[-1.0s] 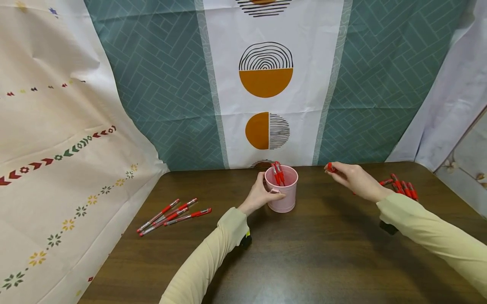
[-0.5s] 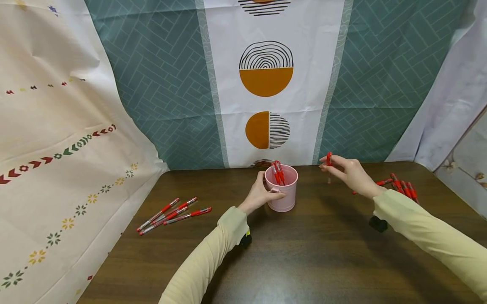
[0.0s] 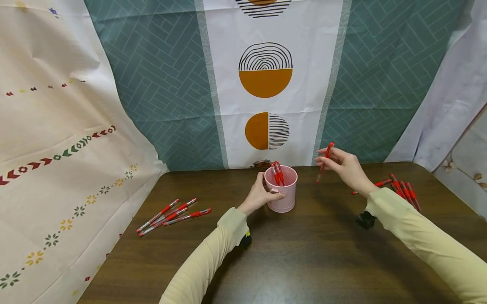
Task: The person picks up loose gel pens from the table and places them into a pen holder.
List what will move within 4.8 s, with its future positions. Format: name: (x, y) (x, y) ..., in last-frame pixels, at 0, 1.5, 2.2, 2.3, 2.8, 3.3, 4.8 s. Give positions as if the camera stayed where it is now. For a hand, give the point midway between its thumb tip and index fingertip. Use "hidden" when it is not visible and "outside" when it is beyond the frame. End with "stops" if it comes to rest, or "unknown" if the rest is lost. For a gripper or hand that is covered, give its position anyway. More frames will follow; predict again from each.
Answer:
red gel pen: (325, 161) (293, 155) (288, 160) (288, 161) (285, 166) (284, 169) (283, 171)
right hand: (318, 157) (287, 148) (281, 154) (280, 155) (278, 161) (277, 166) (284, 162)

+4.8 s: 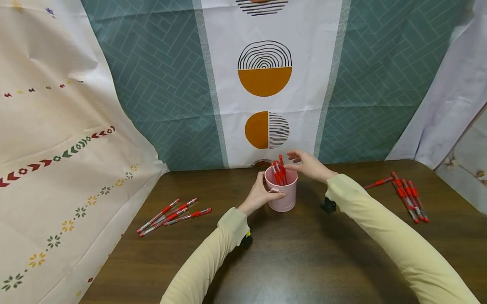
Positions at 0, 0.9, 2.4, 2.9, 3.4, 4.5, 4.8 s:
right hand: (284, 161) (322, 159) (375, 180) (377, 182) (375, 182) (369, 178) (361, 173)

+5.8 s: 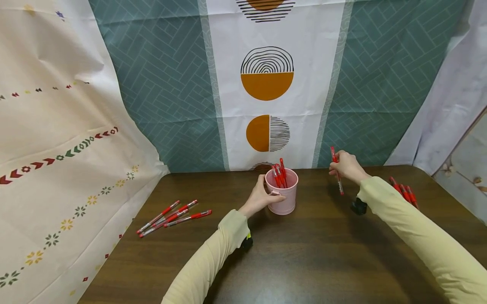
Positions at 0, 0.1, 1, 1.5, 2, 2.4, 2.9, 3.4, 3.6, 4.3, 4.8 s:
red gel pen: (337, 171) (334, 169) (316, 151) (309, 149) (301, 151) (295, 155) (293, 162) (290, 168) (289, 168) (287, 172) (287, 174)
right hand: (332, 162) (329, 161) (312, 141) (306, 140) (297, 143) (291, 147) (289, 154) (285, 164) (284, 165) (282, 169) (282, 170)

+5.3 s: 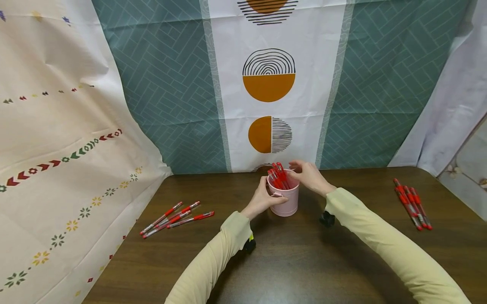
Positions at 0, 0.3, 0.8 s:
right hand: (286, 169) (291, 164) (307, 151)

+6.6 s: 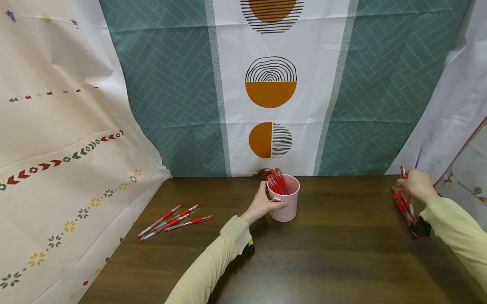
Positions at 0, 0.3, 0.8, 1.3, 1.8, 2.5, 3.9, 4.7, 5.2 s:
red gel pen: hidden (397, 186) (382, 182) (360, 175) (342, 167) (318, 153) (290, 168) (286, 175) (285, 179)

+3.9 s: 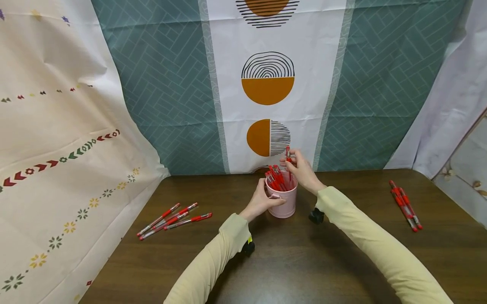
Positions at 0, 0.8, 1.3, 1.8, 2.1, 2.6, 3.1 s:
red gel pen: (289, 166) (285, 173) (284, 177) hidden hidden hidden hidden
right hand: (283, 159) (279, 167) (278, 173) (282, 168) (294, 160) (324, 152) (352, 155)

